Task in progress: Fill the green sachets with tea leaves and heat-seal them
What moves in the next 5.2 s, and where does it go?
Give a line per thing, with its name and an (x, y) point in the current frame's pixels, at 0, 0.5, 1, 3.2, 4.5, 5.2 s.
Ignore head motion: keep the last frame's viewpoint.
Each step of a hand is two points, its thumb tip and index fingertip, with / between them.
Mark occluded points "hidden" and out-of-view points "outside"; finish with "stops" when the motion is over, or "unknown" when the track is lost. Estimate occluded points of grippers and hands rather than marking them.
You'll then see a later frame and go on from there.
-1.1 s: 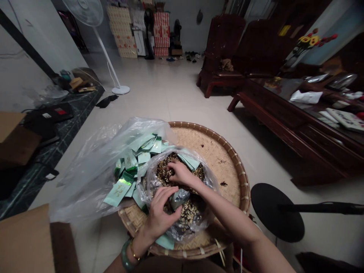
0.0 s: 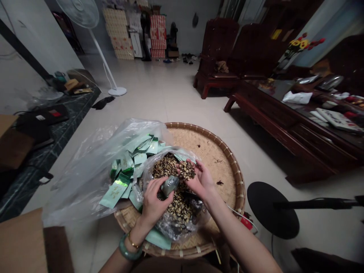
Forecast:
right hand: (194, 160)/(188, 160) (197, 160)/(187, 161) (195, 163)/(180, 166) (171, 150)/(171, 149) (181, 187)/(170, 185) (182, 180)/(183, 178)

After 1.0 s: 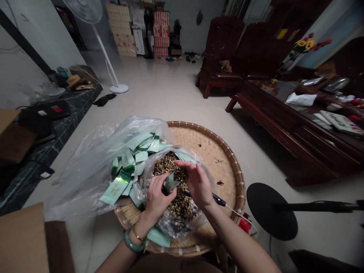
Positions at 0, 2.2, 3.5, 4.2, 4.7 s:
right hand: (197, 162)/(182, 165) (173, 149)/(172, 147) (181, 185)/(170, 183) (183, 179)/(184, 177) (180, 194)/(174, 190)

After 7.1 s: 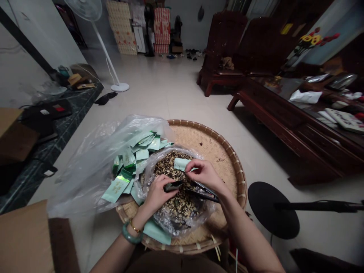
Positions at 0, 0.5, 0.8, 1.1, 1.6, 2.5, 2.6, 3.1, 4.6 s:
left hand: (176, 189)/(176, 182) (176, 190)/(176, 184) (175, 189)/(176, 184) (175, 189)/(176, 183) (174, 189)/(176, 183) (177, 188)/(177, 185) (179, 187)/(178, 185) (182, 200)/(181, 187) (182, 199)/(181, 190)
right hand: (187, 174)/(184, 174) (178, 186)/(175, 190) (179, 185)/(173, 184) (177, 190)/(174, 184) (176, 189)/(175, 186) (176, 183)/(173, 181) (176, 180)/(175, 180) (181, 174)/(185, 179) (184, 190)/(187, 188)

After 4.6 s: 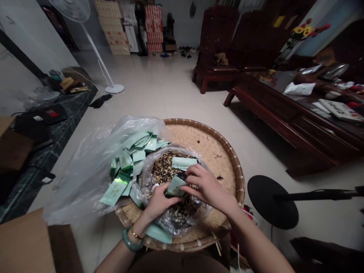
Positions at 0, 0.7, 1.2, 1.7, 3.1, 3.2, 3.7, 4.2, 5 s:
green sachet: (176, 187) (182, 192) (178, 196) (177, 198) (177, 199) (177, 198) (176, 198) (176, 200) (179, 203)
black handheld heat sealer: (218, 196) (218, 196) (218, 196) (218, 196) (199, 185) (201, 187) (207, 182) (201, 192) (192, 187)
left hand: (181, 198)/(179, 189) (184, 198)/(181, 184) (179, 185)/(177, 185) (178, 187)/(175, 186) (184, 195)/(183, 191) (183, 195)/(182, 191) (182, 195)/(181, 191) (184, 199)/(182, 194) (187, 197)/(185, 191)
right hand: (182, 189)/(185, 187) (183, 184)/(183, 183) (183, 186)/(184, 184) (180, 186)/(181, 189) (196, 189)/(195, 179) (203, 197)/(201, 179) (209, 192)/(207, 181) (203, 200)/(199, 192) (195, 195)/(192, 187)

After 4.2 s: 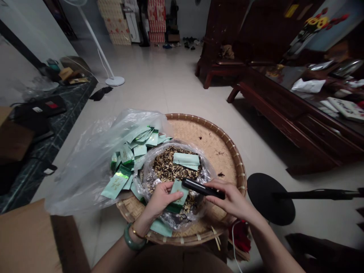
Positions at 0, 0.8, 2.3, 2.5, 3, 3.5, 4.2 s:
green sachet: (177, 196) (180, 198) (180, 188) (179, 188) (179, 183) (182, 189) (177, 193)
black handheld heat sealer: (203, 189) (195, 184) (197, 175) (197, 175) (204, 172) (203, 190) (203, 190)
left hand: (185, 195)/(184, 190) (189, 193)/(187, 187) (183, 185)/(186, 183) (183, 185)/(185, 182) (181, 183)/(183, 180) (185, 189)/(186, 182) (182, 181)/(182, 184)
right hand: (205, 197)/(201, 188) (197, 191)/(193, 183) (198, 182)/(195, 175) (198, 182)/(196, 175) (204, 180)/(203, 172) (190, 179)/(190, 179) (182, 185)/(183, 183)

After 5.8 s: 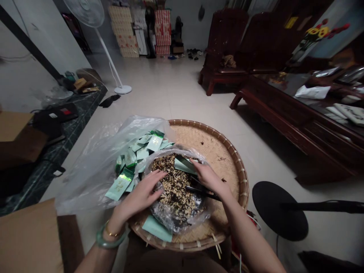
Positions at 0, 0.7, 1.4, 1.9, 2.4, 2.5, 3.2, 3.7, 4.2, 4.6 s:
green sachet: (185, 162) (186, 165) (188, 169) (181, 176) (176, 183) (176, 182) (169, 189) (174, 186) (174, 194) (174, 187)
left hand: (161, 190)/(167, 173) (165, 183)/(163, 187) (185, 217)/(182, 222) (157, 184)/(153, 168) (169, 187)/(173, 187) (170, 186)/(172, 189) (168, 191)/(170, 190) (169, 191)/(170, 183) (161, 185)/(170, 182) (170, 193)/(175, 180)
right hand: (198, 170)/(187, 161) (197, 174)/(190, 165) (197, 177)/(189, 168) (189, 177)/(185, 176) (184, 180)/(182, 169) (185, 179)/(183, 168) (182, 187)/(177, 188) (182, 188)/(181, 193) (184, 191)/(175, 197) (176, 182)/(175, 192)

